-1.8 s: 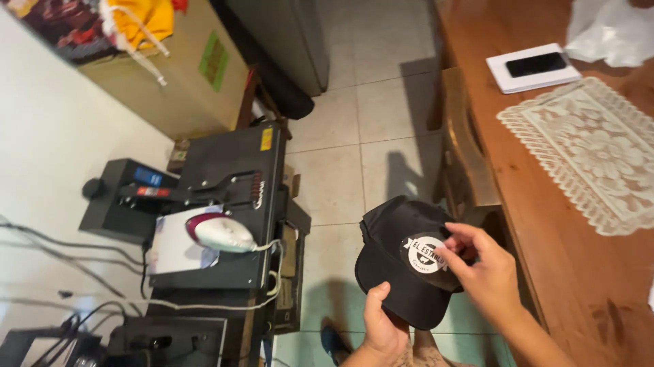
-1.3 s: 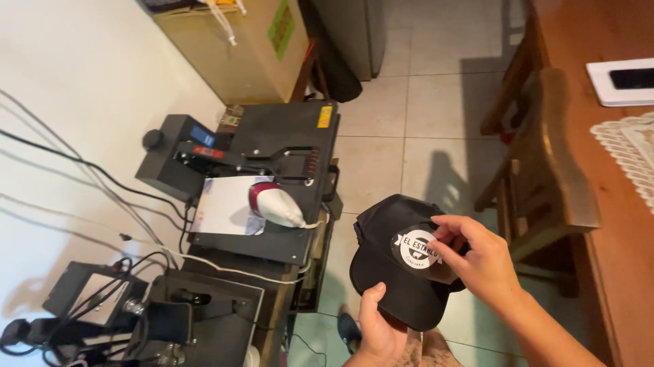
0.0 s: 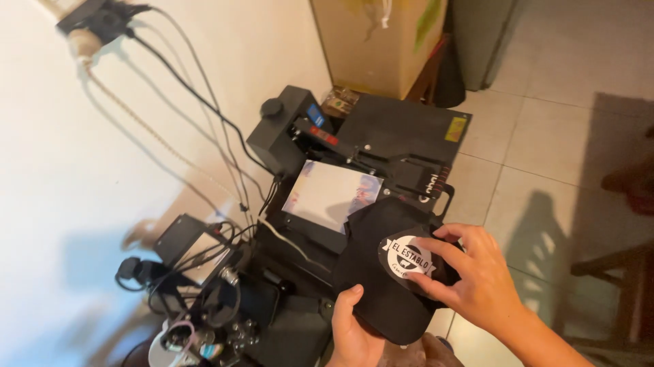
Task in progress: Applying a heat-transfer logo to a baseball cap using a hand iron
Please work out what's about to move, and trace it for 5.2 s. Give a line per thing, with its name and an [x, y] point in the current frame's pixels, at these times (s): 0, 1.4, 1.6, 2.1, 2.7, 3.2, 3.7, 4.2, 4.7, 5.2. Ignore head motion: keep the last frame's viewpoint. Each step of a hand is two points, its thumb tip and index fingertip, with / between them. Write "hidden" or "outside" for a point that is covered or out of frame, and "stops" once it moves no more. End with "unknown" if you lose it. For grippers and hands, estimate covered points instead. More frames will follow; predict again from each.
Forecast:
black baseball cap: [393, 267] [342, 278] [350, 269] [342, 268] [348, 267] [354, 275] [353, 262] [380, 248] [367, 248] [364, 261]
white and magenta hand iron: hidden [467, 243] [425, 255] [378, 260] [378, 250] [375, 248] [389, 250] [430, 265] [414, 253] [399, 250]
white El Establo logo transfer: [409, 257] [347, 267] [355, 258] hidden hidden hidden hidden hidden hidden hidden
left hand: [360, 286]/[387, 258] [319, 302]/[327, 285] [326, 288]/[338, 276] [347, 290]/[348, 277] [358, 291]/[357, 283] [361, 295]/[360, 280] [354, 274]/[356, 277] [371, 260]/[368, 263] [366, 267]/[357, 276] [372, 284]/[364, 279]
right hand: [414, 275]/[419, 242] [480, 254]/[490, 238] [445, 270]/[433, 230] [387, 268]/[373, 239] [380, 249]/[366, 226] [362, 238]/[354, 219] [391, 252]/[380, 226] [442, 273]/[438, 245] [423, 260]/[415, 232] [397, 244]/[388, 222]

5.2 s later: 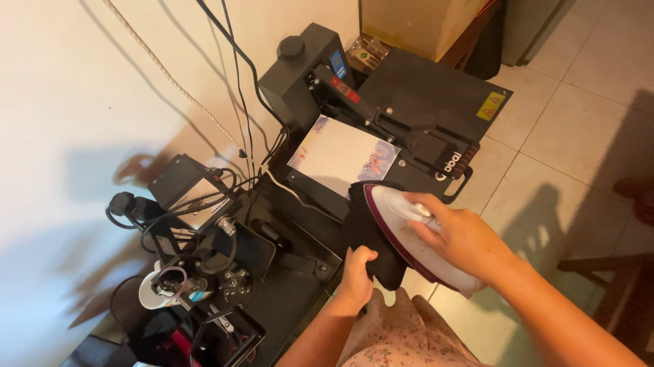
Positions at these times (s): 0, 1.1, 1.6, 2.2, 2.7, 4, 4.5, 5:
black baseball cap: [368, 232] [356, 227] [348, 212] [352, 228] [362, 240] [350, 214] [340, 208] [336, 210]
white and magenta hand iron: [414, 232] [405, 232] [407, 231] [400, 231] [398, 219] [423, 237] [454, 226] [433, 231]
white El Establo logo transfer: hidden hidden hidden hidden hidden [369, 212] [339, 199] [337, 200]
left hand: [372, 257]/[365, 250] [348, 248]/[348, 252] [347, 251]/[351, 233] [356, 257]/[351, 254] [363, 266]/[362, 260] [335, 256]/[344, 233] [301, 250]/[304, 216] [297, 264]/[304, 223]
right hand: [415, 227]/[409, 200] [415, 240]/[410, 210] [421, 250]/[417, 215] [401, 232]/[393, 203] [393, 209]/[389, 181] [440, 257]/[445, 222] [454, 239]/[475, 229] [436, 237]/[446, 223]

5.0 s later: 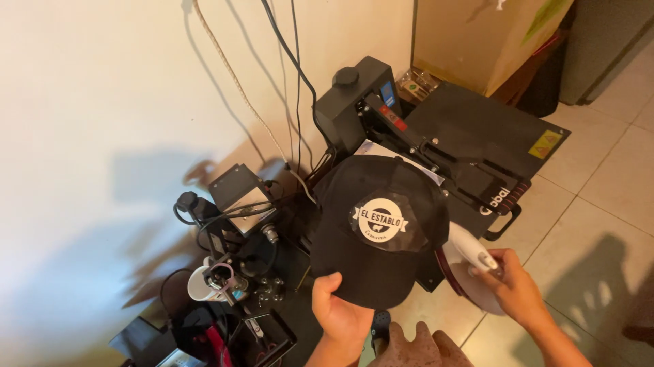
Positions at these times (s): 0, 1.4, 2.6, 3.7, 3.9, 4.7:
black baseball cap: [378, 228] [390, 230] [391, 234] [383, 234] [379, 233] [386, 223]
white and magenta hand iron: [472, 265] [490, 265] [493, 270] [471, 242] [466, 239] [465, 244]
white El Establo logo transfer: [380, 219] [406, 228] [408, 231] [377, 222] [376, 220] [384, 210]
left hand: [336, 274]/[346, 237] [364, 288]/[365, 241] [365, 292]/[368, 243] [332, 274]/[342, 242] [330, 270]/[344, 242] [333, 258]/[356, 228]
right hand: [475, 271]/[487, 259] [512, 307]/[520, 261] [515, 313]/[524, 268] [475, 271]/[483, 252] [466, 265]/[474, 249] [466, 270]/[477, 245]

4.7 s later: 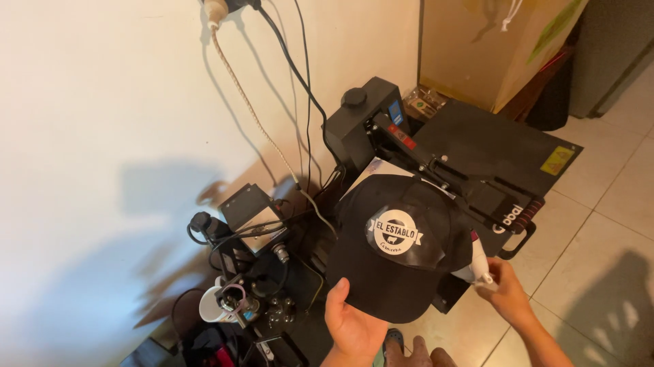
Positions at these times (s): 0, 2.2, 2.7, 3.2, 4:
black baseball cap: [396, 245] hidden [414, 285] [420, 291] [435, 285]
right hand: [480, 290]/[490, 264] [511, 252]/[506, 223] [456, 299]/[471, 257] [462, 343]/[495, 339] [507, 272]/[487, 249]

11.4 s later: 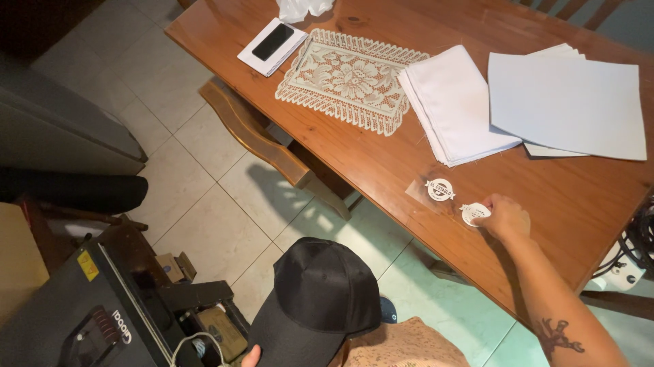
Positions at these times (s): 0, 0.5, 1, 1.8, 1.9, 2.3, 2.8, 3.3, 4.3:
black baseball cap: hidden hidden [319, 300] [246, 353] [237, 364] outside outside outside outside
white El Establo logo transfer: [475, 214] [477, 211] [490, 202] [235, 339] [222, 354] outside outside outside outside
right hand: [473, 221]/[484, 208] [481, 217]/[488, 215] [491, 208]/[497, 202] [243, 337]/[226, 322] [229, 350]/[212, 338] outside outside outside outside

